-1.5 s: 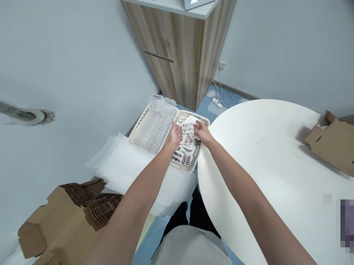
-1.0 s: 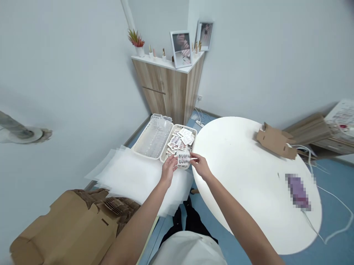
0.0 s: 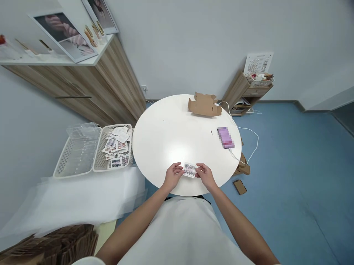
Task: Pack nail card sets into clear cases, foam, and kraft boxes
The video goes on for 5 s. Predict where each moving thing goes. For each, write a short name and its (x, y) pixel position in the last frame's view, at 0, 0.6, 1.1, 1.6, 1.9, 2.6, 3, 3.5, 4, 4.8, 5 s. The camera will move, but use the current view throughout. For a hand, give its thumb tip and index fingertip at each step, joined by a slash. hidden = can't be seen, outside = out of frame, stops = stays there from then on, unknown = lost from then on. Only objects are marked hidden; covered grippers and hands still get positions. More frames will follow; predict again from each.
white card of purple press-on nails: (190, 170) (183, 162) (155, 158) (150, 160) (149, 159) (146, 152) stops
left hand: (184, 172)/(181, 164) (181, 168)/(178, 156) (150, 164)/(149, 153) (146, 166)/(145, 155) (143, 168)/(142, 158) (142, 160)/(141, 150) (141, 159)/(140, 149) (130, 179)/(128, 173) (86, 175)/(84, 170) (79, 172)/(84, 163) (79, 174)/(84, 165)
right hand: (197, 168)/(196, 166) (189, 168)/(188, 156) (159, 163)/(158, 153) (155, 164)/(154, 155) (154, 164)/(155, 157) (148, 156)/(150, 149) (149, 155)/(150, 148) (148, 168)/(147, 163) (103, 166)/(104, 163) (91, 165)/(89, 166) (92, 166)/(91, 167)

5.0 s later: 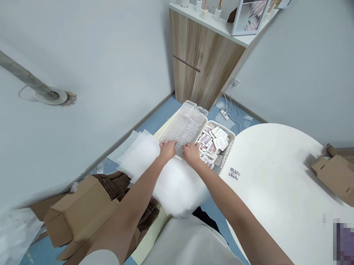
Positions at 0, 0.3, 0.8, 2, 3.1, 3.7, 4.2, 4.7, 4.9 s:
clear hinged plastic case: hidden (178, 149) (178, 149) (293, 258) outside outside outside outside outside
left hand: (172, 149)/(178, 144) (172, 150)/(177, 142) (171, 148)/(173, 137) (292, 261)/(276, 231) outside outside/(321, 259) outside/(328, 264) outside outside
right hand: (185, 151)/(182, 150) (181, 152)/(179, 148) (183, 148)/(183, 146) outside/(303, 252) outside outside outside outside outside

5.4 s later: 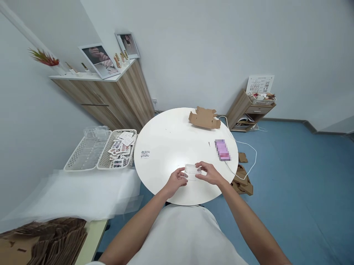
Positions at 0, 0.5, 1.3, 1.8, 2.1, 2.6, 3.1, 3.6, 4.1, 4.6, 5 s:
left hand: (187, 180)/(186, 168) (187, 186)/(186, 173) (185, 182)/(186, 179) (184, 182)/(184, 177) (186, 180)/(187, 175) (185, 178)/(185, 170) (186, 179)/(184, 171) (185, 180)/(182, 172) (144, 167)/(143, 160) (140, 160)/(144, 153) (139, 159)/(144, 152)
right hand: (198, 177)/(196, 169) (197, 166)/(195, 161) (196, 179)/(197, 171) (196, 185)/(195, 181) (196, 181)/(193, 177) (196, 178)/(193, 174) (196, 179)/(194, 172) (196, 178)/(197, 170) (166, 168)/(169, 161) (149, 161)/(152, 151) (150, 161)/(151, 152)

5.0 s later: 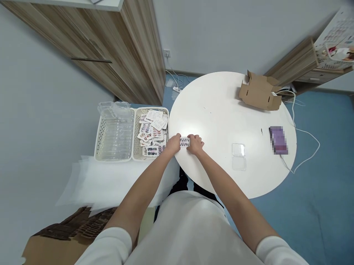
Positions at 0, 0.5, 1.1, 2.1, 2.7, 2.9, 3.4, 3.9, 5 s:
white card of purple press-on nails: (185, 142) (185, 142) (197, 151) (238, 161) (238, 162) (238, 162) (246, 169) (253, 173) (247, 168)
clear hinged plastic case: (239, 157) (239, 157) (239, 157) (239, 157) (238, 157) (238, 157) (247, 164) (253, 171) (247, 167)
left hand: (176, 146)/(180, 137) (177, 146)/(181, 137) (190, 156)/(193, 144) (233, 169)/(234, 156) (234, 170)/(229, 157) (235, 169)/(233, 161) (241, 169)/(236, 163) (246, 173)/(240, 167) (245, 173)/(235, 161)
right hand: (189, 148)/(189, 137) (189, 148)/(189, 139) (201, 157)/(203, 143) (242, 169)/(242, 157) (244, 169)/(245, 156) (243, 169)/(241, 158) (256, 166)/(252, 162) (266, 168)/(261, 164) (257, 171)/(254, 160)

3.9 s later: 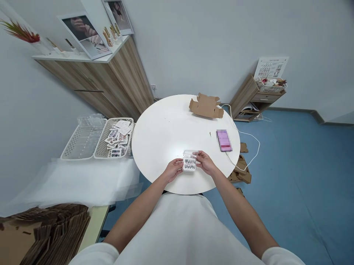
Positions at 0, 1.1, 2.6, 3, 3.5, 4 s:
white card of purple press-on nails: (190, 163) (189, 161) (142, 148) stops
clear hinged plastic case: (190, 161) (189, 160) (142, 148) (144, 147) stops
left hand: (184, 164)/(183, 161) (185, 165)/(182, 158) (140, 153)/(139, 147) (140, 156)/(139, 148) (114, 183)/(113, 177) (104, 193)/(99, 189)
right hand: (197, 157)/(196, 155) (194, 162)/(196, 155) (145, 153)/(143, 145) (148, 154)/(151, 145) (124, 173)/(121, 169) unknown

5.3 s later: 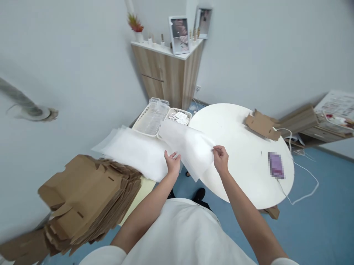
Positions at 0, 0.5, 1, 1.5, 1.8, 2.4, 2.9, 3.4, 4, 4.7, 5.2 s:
white card of purple press-on nails: (198, 142) (198, 142) (198, 142) (198, 142) (198, 142) (198, 142) (202, 143) (237, 164) (243, 171) (249, 175) (249, 175)
clear hinged plastic case: (198, 142) (198, 142) (198, 142) (198, 142) (198, 142) (198, 142) (202, 143) (237, 164) (243, 171) (249, 175) (249, 175)
white foam sheet: (187, 146) (225, 162) (227, 161) (228, 160) (228, 160) (228, 160) (228, 160) (228, 160) (228, 160) (231, 161) (232, 162)
left hand: (179, 155)/(165, 151) (219, 157)/(211, 143) (219, 161)/(216, 150) (221, 175)/(223, 167) (221, 174)/(223, 166) (196, 146)/(192, 140) (195, 145)/(194, 143) (225, 164)/(226, 163) (228, 175)/(228, 169) (225, 180)/(224, 182) (224, 173)/(224, 174)
right hand: (216, 151)/(215, 148) (252, 188)/(248, 185) (244, 192)/(242, 185) (244, 180)/(240, 175) (244, 180)/(241, 174) (213, 154)/(211, 148) (204, 153)/(203, 146) (239, 177)/(236, 167) (241, 184)/(238, 173) (241, 187)/(238, 189) (245, 185)/(241, 181)

